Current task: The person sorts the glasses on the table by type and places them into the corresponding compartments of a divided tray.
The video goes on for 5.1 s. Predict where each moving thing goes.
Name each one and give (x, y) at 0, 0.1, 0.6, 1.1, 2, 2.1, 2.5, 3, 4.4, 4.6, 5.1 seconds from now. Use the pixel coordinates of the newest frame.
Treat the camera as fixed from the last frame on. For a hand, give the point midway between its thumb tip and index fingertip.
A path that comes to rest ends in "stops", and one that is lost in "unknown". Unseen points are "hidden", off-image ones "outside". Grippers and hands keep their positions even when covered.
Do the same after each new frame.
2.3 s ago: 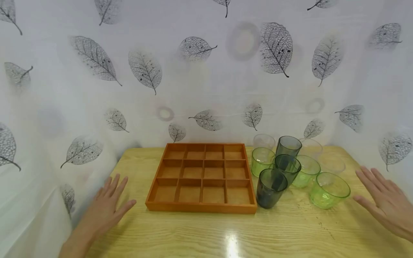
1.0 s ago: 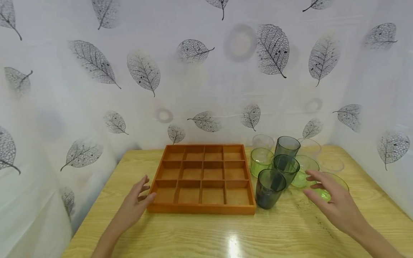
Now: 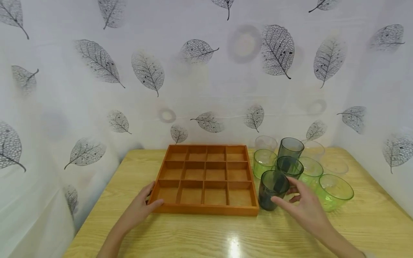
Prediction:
dark gray glass: (273, 190) (273, 190) (272, 189) (272, 190) (268, 177) (264, 175) (243, 169) (221, 160) (198, 141) (197, 143) (196, 146)
right hand: (278, 187) (277, 188) (273, 185) (273, 186) (270, 168) (266, 165) (245, 157) (221, 151) (198, 133) (197, 135) (197, 138)

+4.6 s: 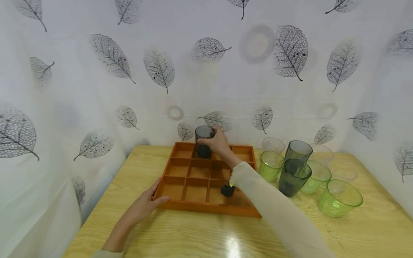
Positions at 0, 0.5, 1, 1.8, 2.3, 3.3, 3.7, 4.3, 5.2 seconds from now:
right hand: (205, 134) (204, 137) (216, 135) (242, 150) (263, 163) (318, 176) (314, 174) (300, 171) (300, 170)

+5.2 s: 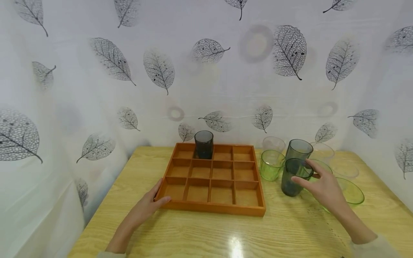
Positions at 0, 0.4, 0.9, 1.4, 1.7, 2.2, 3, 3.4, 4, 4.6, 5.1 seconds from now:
dark gray glass: (296, 177) (299, 183) (293, 189) (280, 182) (268, 174) (246, 159) (226, 141) (224, 145) stops
right hand: (300, 169) (303, 172) (297, 177) (283, 168) (271, 161) (247, 145) (226, 130) (224, 136) (235, 137) (261, 143) (288, 152)

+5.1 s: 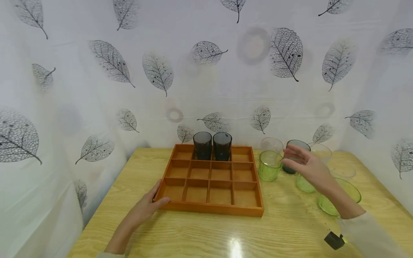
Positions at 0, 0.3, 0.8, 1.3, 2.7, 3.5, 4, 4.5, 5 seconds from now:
dark gray glass: (294, 157) (294, 157) (294, 157) (295, 157) (298, 137) (254, 135) (245, 144) stops
right hand: (286, 152) (304, 156) (311, 151) (300, 149) (299, 128) (257, 124) (247, 134) (245, 138) (257, 140)

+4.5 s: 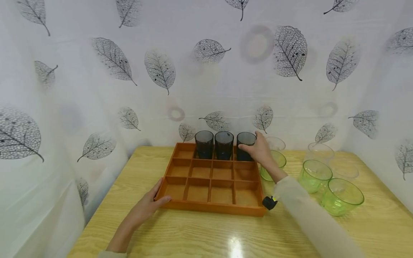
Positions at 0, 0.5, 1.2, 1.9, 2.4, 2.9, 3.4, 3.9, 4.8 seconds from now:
green glass: (272, 166) (272, 166) (272, 166) (273, 166) (272, 166) (274, 168) (276, 168) (270, 164) (236, 163)
right hand: (248, 138) (260, 139) (281, 148) (278, 160) (276, 161) (277, 162) (279, 162) (272, 158) (237, 156)

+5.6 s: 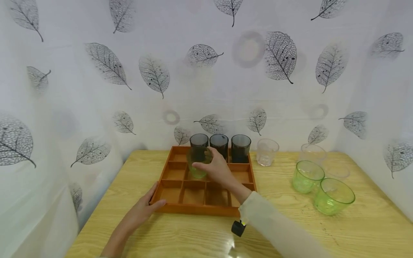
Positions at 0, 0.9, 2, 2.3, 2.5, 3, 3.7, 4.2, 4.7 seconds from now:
right hand: (200, 155) (199, 164) (259, 166) (275, 167) (296, 170) (330, 174) (344, 185) (339, 189) (338, 193)

